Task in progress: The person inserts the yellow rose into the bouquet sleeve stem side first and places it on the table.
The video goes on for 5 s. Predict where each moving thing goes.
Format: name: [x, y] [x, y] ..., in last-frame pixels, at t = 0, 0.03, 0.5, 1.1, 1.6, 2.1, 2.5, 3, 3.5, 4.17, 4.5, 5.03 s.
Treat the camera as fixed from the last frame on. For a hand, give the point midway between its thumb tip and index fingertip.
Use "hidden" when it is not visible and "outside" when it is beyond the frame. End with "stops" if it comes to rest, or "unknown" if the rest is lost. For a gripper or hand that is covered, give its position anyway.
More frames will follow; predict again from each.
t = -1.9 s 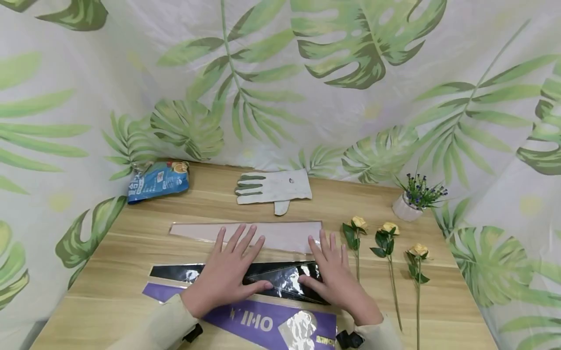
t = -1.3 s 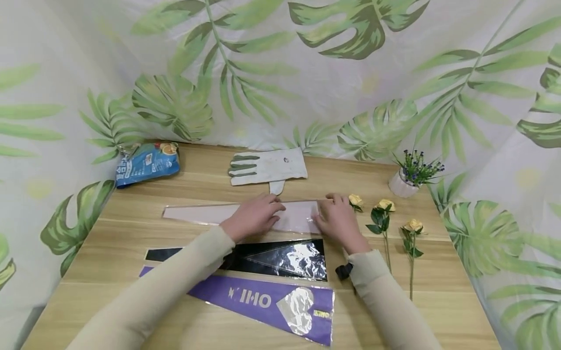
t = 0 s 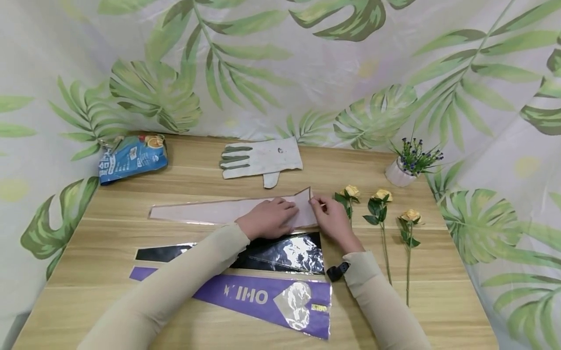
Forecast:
pink bouquet sleeve: [235, 211] [235, 211] [241, 213] [243, 211] [237, 207] [240, 207] [245, 208] [251, 210] [258, 209] [260, 206] [263, 208] [266, 206]
yellow rose: [350, 209] [350, 209] [350, 209] [354, 214] [357, 206] [366, 186] [357, 194] [350, 199] [334, 200] [324, 199] [321, 201] [318, 204]
left hand: [286, 217] [287, 216] [292, 204] [288, 205] [287, 206] [290, 205] [294, 203] [298, 203] [300, 201] [300, 198] [305, 198] [307, 196]
right hand: [300, 201] [301, 201] [294, 209] [343, 204] [346, 194] [368, 181] [356, 189] [347, 193] [332, 194] [323, 197] [319, 198] [316, 201]

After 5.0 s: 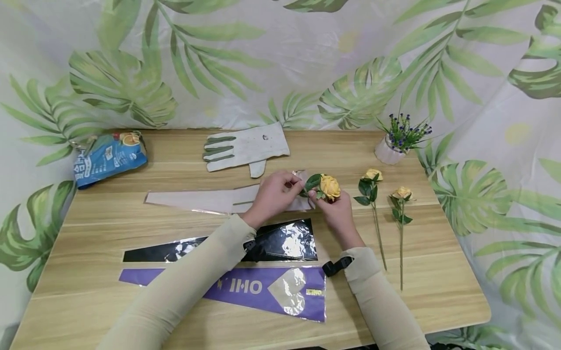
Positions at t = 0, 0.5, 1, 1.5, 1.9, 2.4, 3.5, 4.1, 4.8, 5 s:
black bouquet sleeve: [245, 247] [245, 247] [245, 247] [245, 247] [245, 247] [245, 247] [245, 247] [245, 247] [214, 231] [214, 233]
yellow rose: [303, 192] [301, 194] [297, 196] [293, 195] [266, 196] [254, 195] [245, 194] stops
left hand: [293, 184] [291, 185] [291, 189] [292, 189] [292, 188] [295, 190] [232, 209] [267, 253] [272, 250] [278, 252]
right hand: [303, 189] [315, 185] [305, 193] [305, 191] [298, 194] [291, 197] [295, 192] [290, 223] [297, 223] [295, 224]

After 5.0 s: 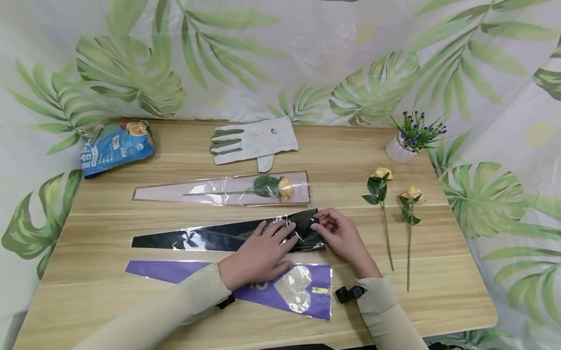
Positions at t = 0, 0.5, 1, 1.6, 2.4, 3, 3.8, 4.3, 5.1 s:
black bouquet sleeve: [230, 236] [230, 237] [229, 236] [223, 238] [218, 233] stops
yellow rose: [383, 201] [383, 201] [383, 201] [383, 201] [373, 196] [354, 207] [346, 213] [335, 216] [316, 221]
left hand: [285, 249] [291, 247] [292, 231] [288, 230] [289, 230] [291, 225] [290, 222] [289, 221] [293, 218]
right hand: [303, 222] [304, 224] [294, 234] [376, 190] [368, 193] [355, 206] [350, 211] [339, 214] [320, 220]

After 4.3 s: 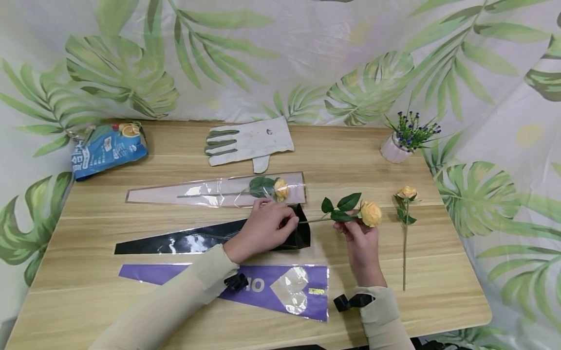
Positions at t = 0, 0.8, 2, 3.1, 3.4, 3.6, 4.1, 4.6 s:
black bouquet sleeve: [216, 236] [218, 236] [223, 226] [223, 224] [221, 233] [222, 230] [226, 221] [218, 227]
yellow rose: [331, 217] [313, 222] [306, 226] [295, 221] [283, 221] [275, 221] [257, 221] [244, 225]
left hand: [285, 222] [289, 219] [290, 220] [293, 222] [296, 224] [297, 224] [285, 231] [245, 245]
right hand: [335, 215] [317, 221] [315, 232] [307, 223] [295, 231] [291, 233] [292, 226] [295, 232]

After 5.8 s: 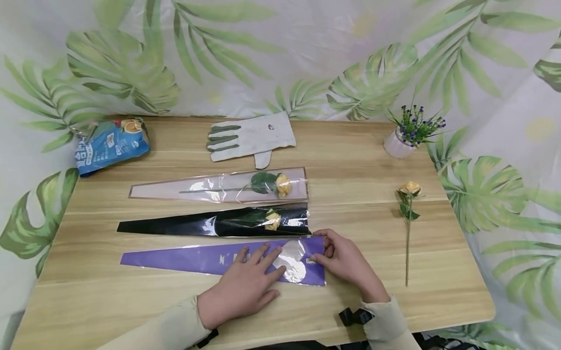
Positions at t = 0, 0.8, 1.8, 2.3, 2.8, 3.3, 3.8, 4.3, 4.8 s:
purple bouquet sleeve: [228, 260] [227, 261] [224, 265] [218, 265] [217, 263] [216, 262] [213, 265] [211, 265] [209, 263]
yellow rose: [409, 215] [409, 215] [409, 215] [408, 216] [381, 209] [393, 232] [374, 232] [354, 236] [326, 245]
left hand: [273, 279] [278, 275] [288, 262] [287, 258] [285, 258] [286, 257] [288, 256] [286, 249] [286, 246]
right hand: [302, 244] [308, 248] [301, 256] [398, 199] [380, 200] [394, 222] [376, 223] [356, 230] [331, 242]

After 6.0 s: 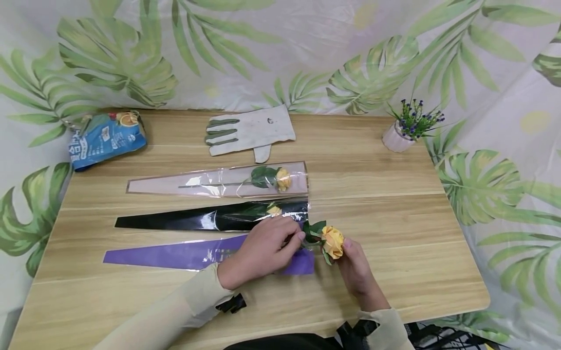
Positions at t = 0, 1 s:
yellow rose: [309, 239] [298, 245]
right hand: [323, 238] [311, 241]

